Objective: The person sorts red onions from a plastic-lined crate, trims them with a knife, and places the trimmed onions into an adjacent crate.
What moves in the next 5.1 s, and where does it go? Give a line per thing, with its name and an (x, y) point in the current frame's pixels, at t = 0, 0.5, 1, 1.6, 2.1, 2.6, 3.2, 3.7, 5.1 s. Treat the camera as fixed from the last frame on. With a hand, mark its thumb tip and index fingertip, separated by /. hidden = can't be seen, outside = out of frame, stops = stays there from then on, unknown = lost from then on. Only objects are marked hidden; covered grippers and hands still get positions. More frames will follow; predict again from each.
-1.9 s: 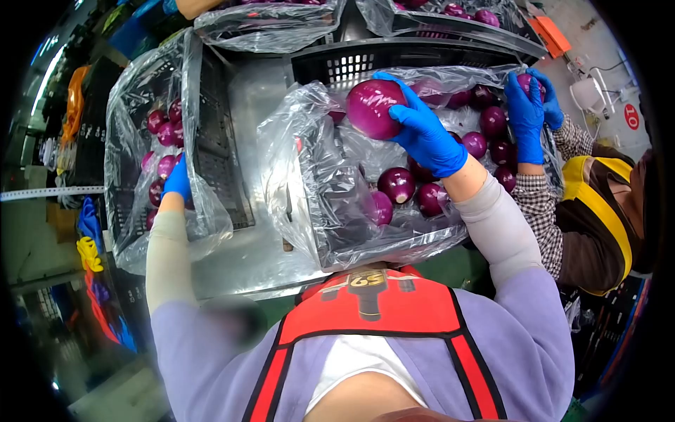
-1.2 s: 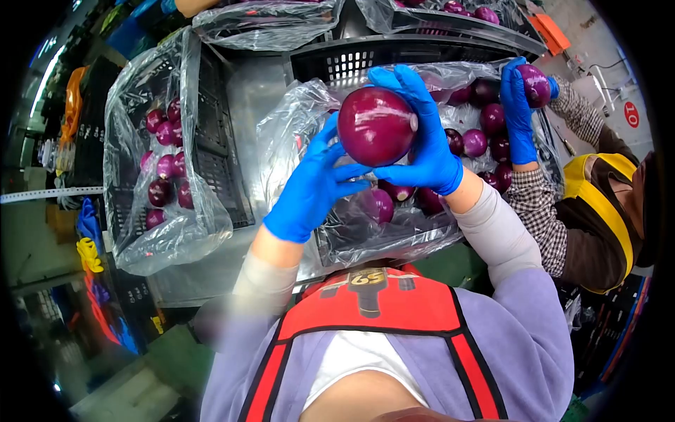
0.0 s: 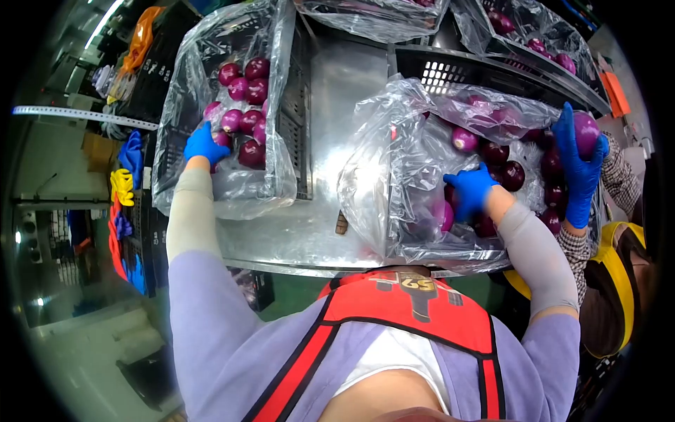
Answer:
large red onion: (218, 141) (236, 119) (240, 123) (232, 131) stops
dark red onion: (456, 193) (467, 147) (484, 131) (485, 118) (475, 121) (472, 121) (467, 119) (489, 117) (448, 107)
left hand: (226, 150)/(208, 121) (230, 156)/(233, 117) (235, 140)/(234, 106) (471, 159)/(460, 76) (480, 154)/(470, 81) (479, 153)/(462, 80) (475, 153)/(451, 74) (439, 91)/(462, 96) (433, 101)/(440, 94)
right hand: (459, 220)/(448, 181) (467, 173)/(467, 121) (511, 138)/(484, 104) (526, 109)/(484, 98) (526, 114)/(482, 103) (523, 116)/(482, 105) (512, 118)/(471, 112) (488, 150)/(524, 89) (446, 210)/(461, 197)

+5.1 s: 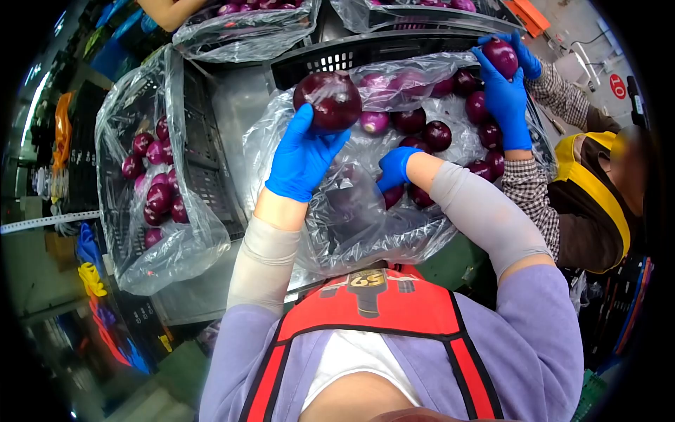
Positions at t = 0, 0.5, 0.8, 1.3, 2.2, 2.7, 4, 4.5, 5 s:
dark red onion: (327, 102) (308, 114) (175, 124) (157, 158) (165, 161) (165, 161) hidden hidden hidden
round purple onion: (499, 59) (499, 59) (499, 59) (499, 59) (424, 98) (334, 95) (131, 158) (146, 145) (136, 148)
light purple onion: hidden (487, 87) (487, 87) (487, 87) (467, 90) (447, 99) (141, 173) (134, 167) (146, 169)
left hand: (306, 105)/(320, 91) (334, 143)/(263, 83) (203, 136)/(148, 106) (169, 166)/(139, 153) (425, 135)/(418, 56) (273, 95)/(352, 75) (117, 158)/(131, 160) (140, 143)/(135, 156) (126, 138)/(124, 144)
right hand: (377, 197)/(391, 178) (381, 193)/(390, 176) (368, 143)/(374, 129) (368, 105)/(364, 106) (471, 109)/(482, 77) (459, 132)/(480, 60) (381, 118)/(378, 109) (389, 130)/(395, 118) (402, 163)/(410, 140)

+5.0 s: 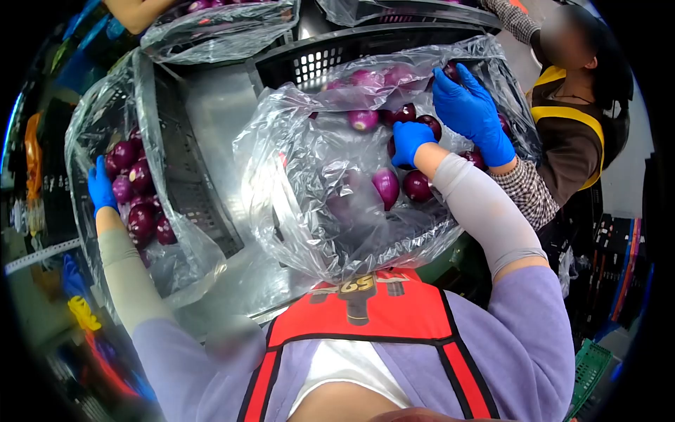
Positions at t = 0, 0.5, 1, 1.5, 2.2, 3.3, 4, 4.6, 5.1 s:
round purple onion: (110, 167) (106, 190) stops
dark red onion: (400, 148) (366, 142) (372, 158) (367, 158) (420, 36) hidden hidden hidden hidden
glossy red onion: hidden hidden hidden hidden hidden hidden hidden (332, 173) (362, 140)
left hand: (98, 157)/(96, 163) (343, 205)/(272, 113) (393, 189)/(332, 110) (391, 188)/(332, 117) (375, 173)/(310, 111) (332, 171)/(275, 122) (393, 202)/(387, 163) (345, 264)/(334, 247) (341, 237)/(313, 183)
right hand: (395, 160)/(401, 135) (380, 179)/(375, 88) (402, 166)/(396, 100) (413, 105)/(398, 97) (449, 33)/(421, 22) outside (367, 120)/(351, 110) (338, 191)/(316, 162) (385, 160)/(351, 96)

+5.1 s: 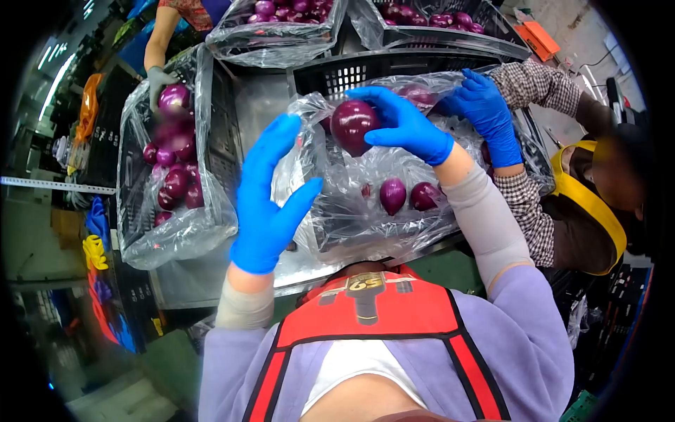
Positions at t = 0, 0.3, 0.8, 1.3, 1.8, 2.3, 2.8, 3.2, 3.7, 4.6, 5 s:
glossy red onion: (354, 126) (353, 129) (339, 142) (344, 144) (340, 147) (339, 145) (168, 131) (176, 154) hidden hidden hidden
elongated purple onion: (392, 195) (392, 195) (392, 195) (392, 195) (392, 195) (392, 195) (391, 201) (367, 138) (352, 133) (360, 139) (361, 119)
round magenta onion: hidden hidden (496, 71) (496, 71) (496, 71) (496, 71) (496, 71) (496, 71) (496, 71) (246, 72) (151, 155)
left hand: (317, 183)/(296, 128) (359, 154)/(340, 113) (362, 169)/(314, 111) (367, 174)/(324, 117) (368, 179)/(315, 121) (362, 176)/(320, 116) (189, 132)/(177, 127) (189, 171)/(168, 158) (238, 95)/(209, 62) (241, 67)/(245, 56) (156, 146)/(136, 152)
right hand: (368, 140)/(351, 94) (369, 163)/(362, 88) (366, 133)/(365, 128) (364, 138)/(361, 128) (371, 132)/(367, 121) (381, 172)/(375, 161) (400, 210)/(386, 189) (373, 161)/(363, 115) (356, 159)/(351, 108) (368, 160)/(363, 112) (365, 143)/(370, 89)

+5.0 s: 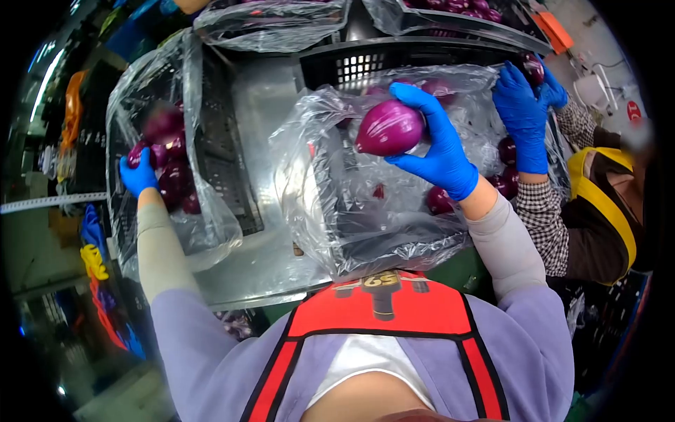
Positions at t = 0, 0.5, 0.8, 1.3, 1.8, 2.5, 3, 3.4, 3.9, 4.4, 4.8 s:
elongated purple onion: (390, 129) (401, 103) (411, 117) (440, 164) (435, 154) (444, 160) (429, 146) (441, 159) (446, 165) (431, 155) (430, 144)
round magenta onion: (140, 158) (145, 154) (146, 157) (148, 162) (150, 168) stops
left hand: (145, 148)/(124, 156) (155, 153)/(129, 157) (189, 106)/(160, 76) (403, 126)/(390, 83) (328, 105)/(351, 90) (380, 141)/(358, 100) (335, 118)/(347, 99) (339, 118)/(360, 103) (350, 126)/(375, 113) (325, 118)/(375, 117) (332, 115)/(378, 118)
right hand: (391, 155)/(401, 92) (392, 156)/(403, 91) (410, 127)/(386, 103) (416, 109)/(375, 133) (425, 101)/(371, 131) (403, 129)/(393, 109) (424, 117)/(396, 101) (389, 169)/(399, 97) (384, 173)/(393, 109) (406, 140)/(399, 119) (398, 153)/(397, 116)

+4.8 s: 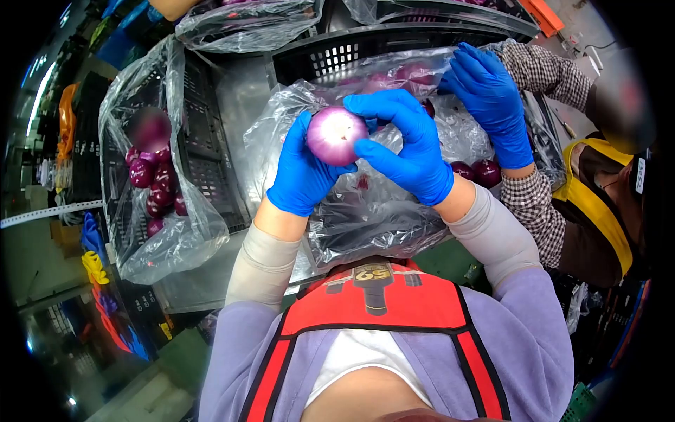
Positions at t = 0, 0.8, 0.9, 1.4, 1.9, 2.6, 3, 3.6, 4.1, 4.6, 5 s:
elongated purple onion: (336, 136) (342, 126) (339, 122) (339, 111) hidden hidden hidden hidden hidden hidden hidden
purple onion with white root end: hidden hidden hidden hidden (361, 115) (361, 115) (367, 117) (376, 120) (384, 123) (355, 123) (361, 126)
left hand: (298, 112)/(347, 110) (312, 114)/(333, 99) (314, 115)/(328, 92) (334, 125)/(312, 83) (306, 118)/(273, 87) (280, 108)/(272, 85) (284, 109)/(278, 83) (304, 107)/(283, 84) (352, 145)/(334, 93) (281, 162)/(264, 116) (355, 167)/(347, 104)
right hand: (358, 145)/(354, 107) (348, 154)/(348, 96) (348, 156)/(351, 91) (345, 143)/(345, 80) outside outside (366, 177)/(369, 170) (365, 191)/(355, 176) (395, 140)/(379, 84) (385, 92)/(338, 106) (387, 94)/(339, 106)

